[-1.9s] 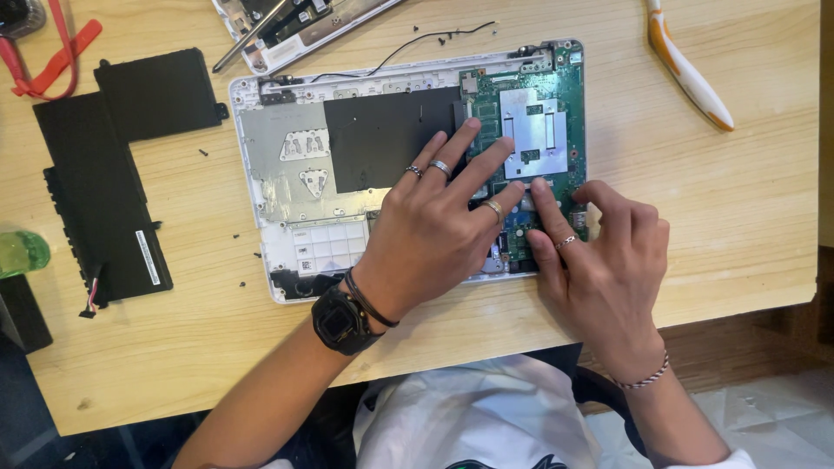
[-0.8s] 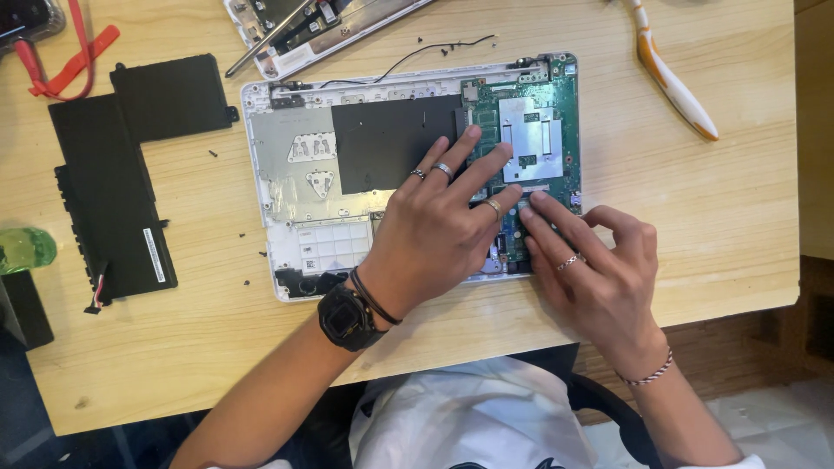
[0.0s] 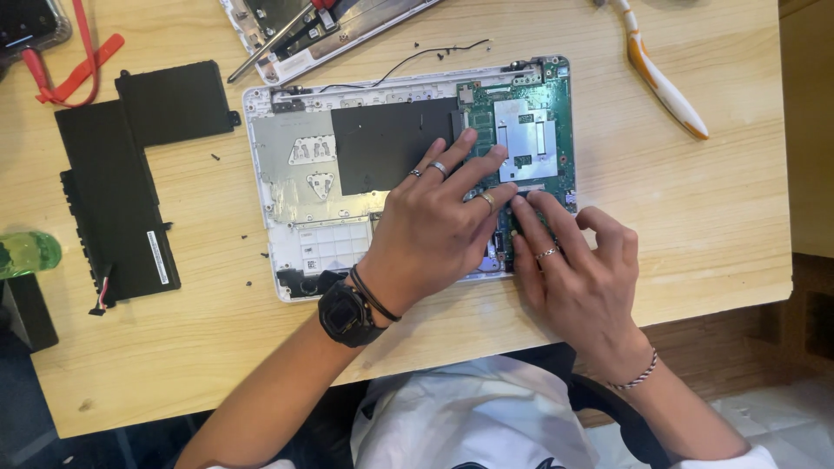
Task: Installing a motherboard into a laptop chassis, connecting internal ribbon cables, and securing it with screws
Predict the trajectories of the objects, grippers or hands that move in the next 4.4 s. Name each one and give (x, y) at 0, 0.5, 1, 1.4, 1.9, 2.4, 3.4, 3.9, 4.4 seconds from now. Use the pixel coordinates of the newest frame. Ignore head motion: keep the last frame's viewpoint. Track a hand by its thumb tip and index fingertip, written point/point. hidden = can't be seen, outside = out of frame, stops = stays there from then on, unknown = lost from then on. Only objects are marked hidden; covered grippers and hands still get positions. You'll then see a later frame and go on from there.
right hand: (520, 231)/(516, 199) (519, 223)/(517, 200) (520, 231)/(515, 199) (521, 236)/(518, 201) (512, 236)/(514, 199) (514, 239)/(530, 207) (513, 244)/(523, 205) (519, 240)/(520, 192) (523, 249)/(517, 197)

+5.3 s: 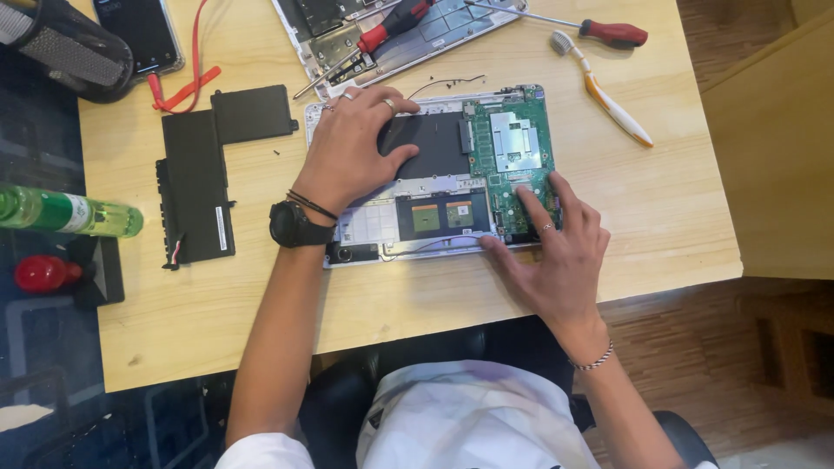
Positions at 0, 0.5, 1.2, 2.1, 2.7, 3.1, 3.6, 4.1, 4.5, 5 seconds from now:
thin screwdriver with dark red handle: (573, 26) (573, 26) (573, 26) (573, 26) (573, 26) (573, 26) (573, 26) (561, 14) outside outside
left hand: (416, 151)/(414, 113) (420, 150)/(414, 112) (363, 74)/(369, 74) (409, 105)/(411, 111) (411, 110)/(412, 111) (412, 110)/(414, 112) (413, 112)/(413, 115) (415, 111)/(417, 113) (414, 98)/(420, 102) (383, 47)/(352, 10)
right hand: (483, 238)/(518, 189) (517, 177)/(538, 149) (430, 76)/(435, 69) (480, 84)/(483, 89) (478, 92)/(476, 94) (486, 97)/(482, 101) (495, 102)/(473, 97) (585, 41)/(588, 15) outside (611, 14)/(617, 1)

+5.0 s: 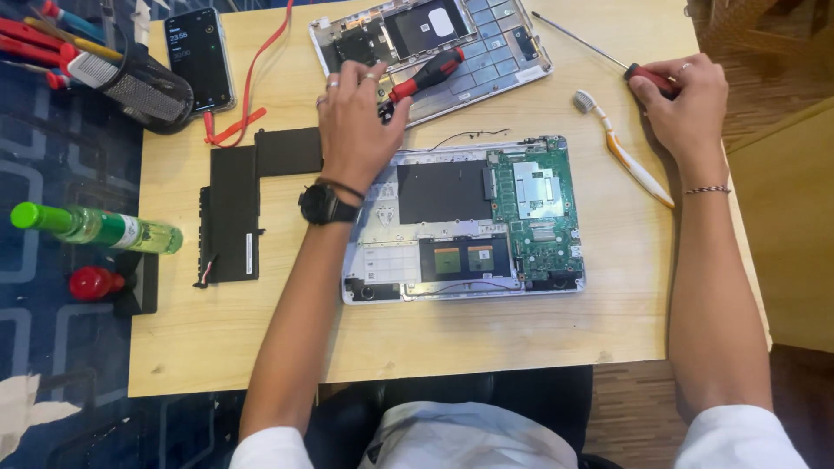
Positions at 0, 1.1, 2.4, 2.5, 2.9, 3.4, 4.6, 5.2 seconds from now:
large screwdriver with black and red handle: (401, 91) (586, 85) (545, 85) (536, 82) (547, 91) (529, 93) (529, 103) (536, 97)
thin screwdriver with dark red handle: (615, 61) (539, 37) stops
left hand: (412, 100)/(388, 66) (524, 135)/(532, 123) (516, 135)/(519, 142) (515, 131)/(516, 142) (522, 141)/(533, 136) (513, 141)/(525, 124) (526, 141)/(518, 140) (520, 138)/(519, 134)
right hand: (636, 77)/(642, 66) (605, 67)/(604, 54) (525, 74)/outside (522, 70)/outside (532, 77)/(607, 24) (530, 58)/(578, 47) (506, 77)/(572, 39) (515, 63)/(592, 42)

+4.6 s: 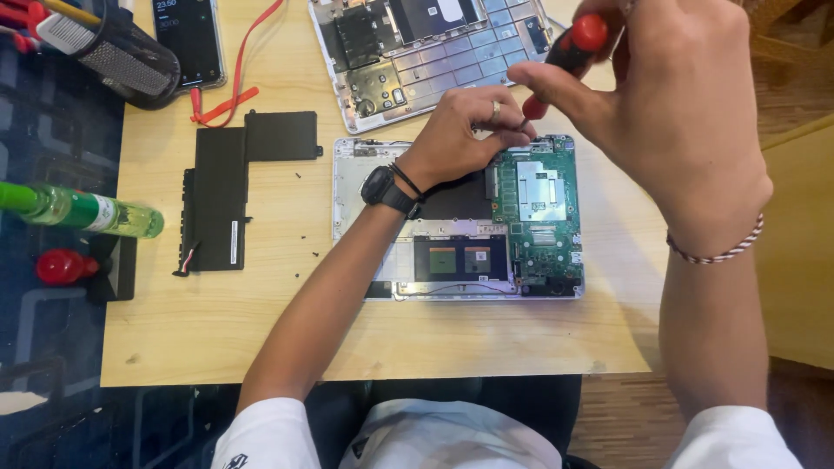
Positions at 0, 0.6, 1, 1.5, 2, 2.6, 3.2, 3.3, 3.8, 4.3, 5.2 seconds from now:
large screwdriver with black and red handle: (540, 102) (547, 96) (549, 99) (548, 105) (544, 99) (536, 108) (536, 101) (537, 77) (499, 16) (505, 25) (502, 38)
left hand: (533, 141)/(525, 141) (527, 138)/(526, 133) (532, 147)/(534, 130) (532, 140)/(533, 145) (524, 137)/(534, 138) (515, 135)/(513, 156) (529, 144)/(537, 131) (527, 127)/(534, 124) (491, 81)/(504, 88) (500, 88)/(510, 97) (502, 98)/(513, 103)
right hand: (518, 72)/(595, 34) (529, 56)/(615, 39) (562, 56)/(622, 25) (587, 85)/(568, 66) (552, 70)/(607, 57) (537, 98)/(575, 67) (543, 73)/(562, 45) (536, 34)/(579, 45) (525, 122)/(519, 124) (520, 128)/(527, 136) (508, 203)/(503, 198)

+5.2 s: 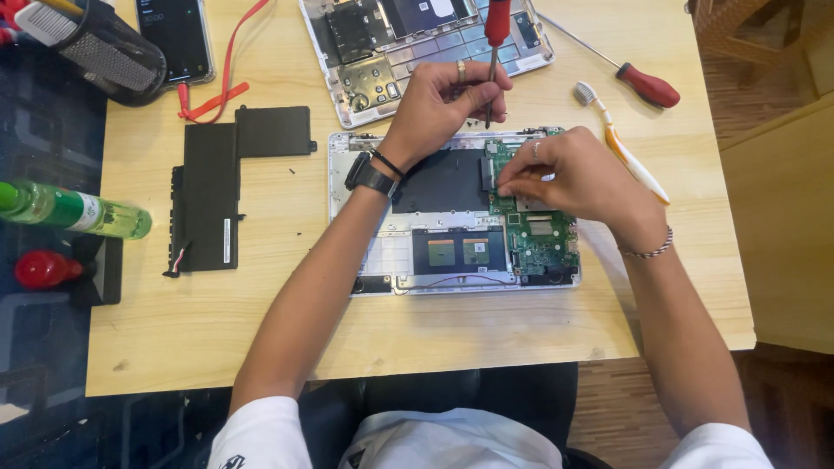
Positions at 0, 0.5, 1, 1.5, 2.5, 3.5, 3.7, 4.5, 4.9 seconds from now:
large screwdriver with black and red handle: (498, 25) (496, 34) (494, 37) (494, 38) (541, 71) (544, 106) (543, 107) (540, 151) (533, 157)
left hand: (499, 86)/(509, 90) (494, 87)/(505, 91) (494, 86)/(505, 92) (495, 87)/(506, 93) (520, 138)/(530, 143) (519, 170)/(522, 177) (518, 171)/(521, 178) (510, 190)/(523, 191) (509, 190)/(511, 199)
right hand: (505, 191)/(500, 187) (502, 191)/(495, 194) (489, 198)/(490, 198) (489, 202)/(486, 198) (559, 113)/(574, 65) (536, 120)/(549, 87) (534, 123)/(548, 89) (530, 144)/(552, 99) (590, 150)/(554, 127)

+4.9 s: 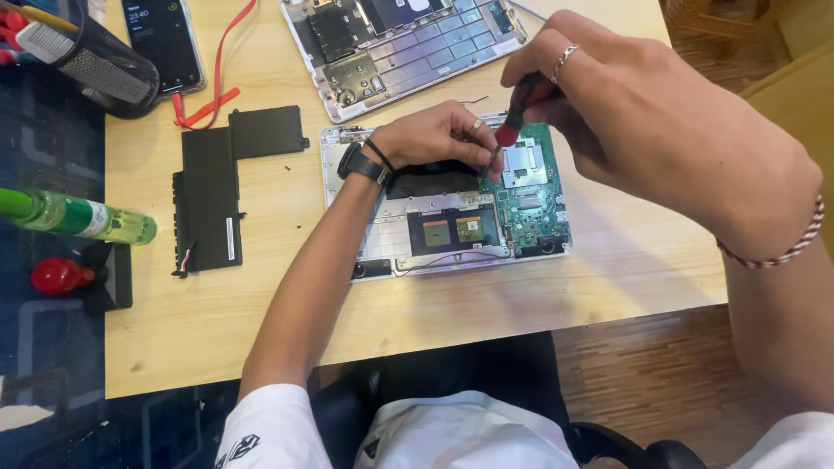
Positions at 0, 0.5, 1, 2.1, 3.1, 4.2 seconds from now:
large screwdriver with black and red handle: (512, 125) (502, 123) (491, 108) (507, 122) stops
left hand: (494, 163)/(498, 172) (494, 157)/(492, 166) (486, 155)/(493, 141) (499, 160)/(501, 155) (502, 161)/(487, 157) (503, 160)/(492, 143)
right hand: (560, 107)/(524, 87) (506, 111)/(457, 39) (479, 65)/(491, 28) (511, 98)/(537, 44) (491, 98)/(566, 60) (491, 100)/(593, 80)

